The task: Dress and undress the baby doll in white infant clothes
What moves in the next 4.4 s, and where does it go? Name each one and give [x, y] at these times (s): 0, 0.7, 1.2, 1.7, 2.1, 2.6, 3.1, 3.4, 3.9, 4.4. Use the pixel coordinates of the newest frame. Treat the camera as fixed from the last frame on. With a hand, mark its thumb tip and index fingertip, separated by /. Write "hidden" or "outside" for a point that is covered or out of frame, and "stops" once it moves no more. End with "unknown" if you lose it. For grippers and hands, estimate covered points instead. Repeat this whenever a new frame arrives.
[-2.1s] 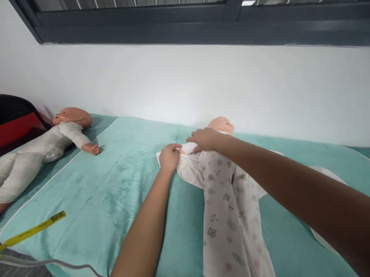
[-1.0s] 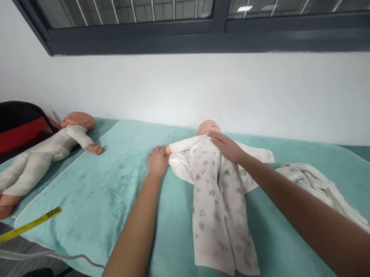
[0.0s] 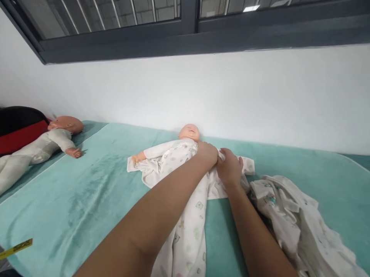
baby doll with white cloth body: [184, 160] [174, 159] [166, 157] [174, 159] [178, 159] stops
white baby pants with green animal print: [188, 219] [188, 219] [188, 219] [188, 219] [188, 219] [170, 221] [168, 225] [168, 227] [171, 228] [168, 236]
white long-sleeved baby shirt: [219, 182] [215, 180] [211, 176] [214, 179] [220, 182] stops
left hand: [213, 161]/[212, 157] [205, 158]/[209, 154] [195, 147]/[203, 143] [201, 151]/[205, 141] [158, 154]/[160, 152] [165, 168]/[161, 160] [162, 165]/[155, 170] [158, 184]/[161, 170] [160, 182]/[152, 179] [155, 204]/[156, 187]
right hand: [220, 157]/[219, 151] [224, 160]/[222, 153] [233, 160]/[238, 154] [237, 154]/[238, 153] [197, 160]/[196, 154] [188, 163]/[194, 164] [192, 162]/[200, 169] [189, 182]/[190, 174] [188, 182]/[194, 181] [187, 199]/[190, 188]

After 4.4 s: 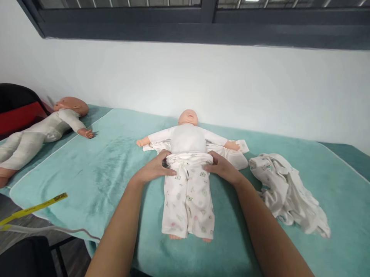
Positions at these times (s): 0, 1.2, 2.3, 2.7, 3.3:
white baby pants with green animal print: [188, 195] [187, 200] [189, 202] [189, 203] [197, 256]
left hand: [177, 172]/[175, 161] [175, 193]/[171, 175] [184, 241]/[181, 198] [187, 245]/[180, 193] outside/[190, 242]
right hand: [203, 169]/[203, 162] [198, 187]/[205, 183] [193, 235]/[206, 190] [193, 236]/[200, 207] outside/[218, 273]

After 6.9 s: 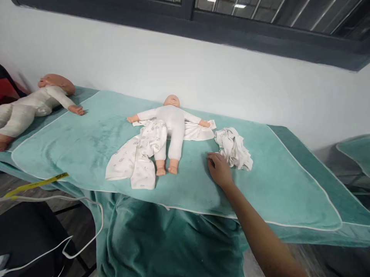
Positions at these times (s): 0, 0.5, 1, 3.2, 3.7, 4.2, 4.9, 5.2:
baby doll with white cloth body: [172, 121] [172, 121] [172, 121] [137, 97] [117, 103] [112, 106] stops
white baby pants with green animal print: [139, 155] [139, 155] [139, 155] [139, 155] [139, 155] [139, 155] [140, 139] [142, 138]
white long-sleeved baby shirt: [197, 132] [197, 132] [197, 132] [197, 132] [197, 132] [197, 132] [185, 135] [182, 134]

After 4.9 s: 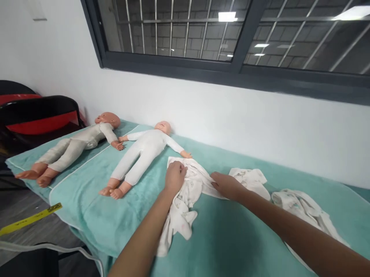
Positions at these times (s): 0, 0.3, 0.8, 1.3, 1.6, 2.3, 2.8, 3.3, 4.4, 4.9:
white baby pants with green animal print: [182, 202] [184, 203] [196, 248] [190, 252] outside hidden outside outside [231, 251] outside
white long-sleeved baby shirt: [223, 185] [223, 188] [217, 202] [222, 210] [236, 208] [287, 268] [254, 237] [256, 239] [226, 250] outside
left hand: [185, 169]/[184, 172] [188, 198]/[178, 180] [186, 225]/[182, 204] [189, 207]/[186, 205] [253, 223]/[229, 183] [295, 209]/[284, 202] [256, 163]/[244, 156] [279, 237]/[245, 177] [237, 238]/[208, 200] outside
right hand: [212, 183]/[212, 184] [212, 189]/[209, 190] [222, 219]/[217, 215] [240, 216]/[240, 223] [242, 196]/[236, 197] [329, 205]/[309, 207] [274, 204]/[260, 209] [278, 208]/[260, 184] [233, 273]/[223, 227] [231, 251]/[222, 230]

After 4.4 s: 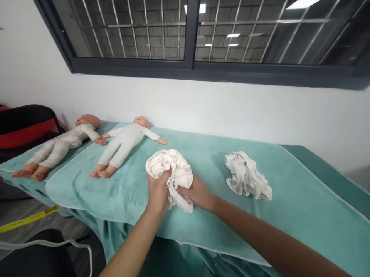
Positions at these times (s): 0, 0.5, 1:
white baby pants with green animal print: [168, 173] [128, 217] outside
white long-sleeved baby shirt: [182, 189] [142, 228] hidden
left hand: [171, 167]/[161, 156] [131, 220]/[112, 213] outside
right hand: [173, 188]/[172, 170] [189, 192]/[185, 183] [189, 193]/[186, 185]

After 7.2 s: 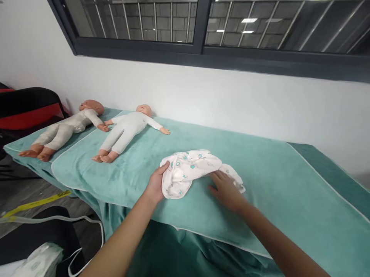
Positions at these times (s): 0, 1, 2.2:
white baby top with teal print: [185, 171] [174, 151] [170, 187]
left hand: [172, 161]/[179, 159] [170, 156]/[168, 143] [164, 157]/[167, 162]
right hand: [209, 186]/[204, 174] [182, 158]/[178, 154] [215, 162]/[214, 153]

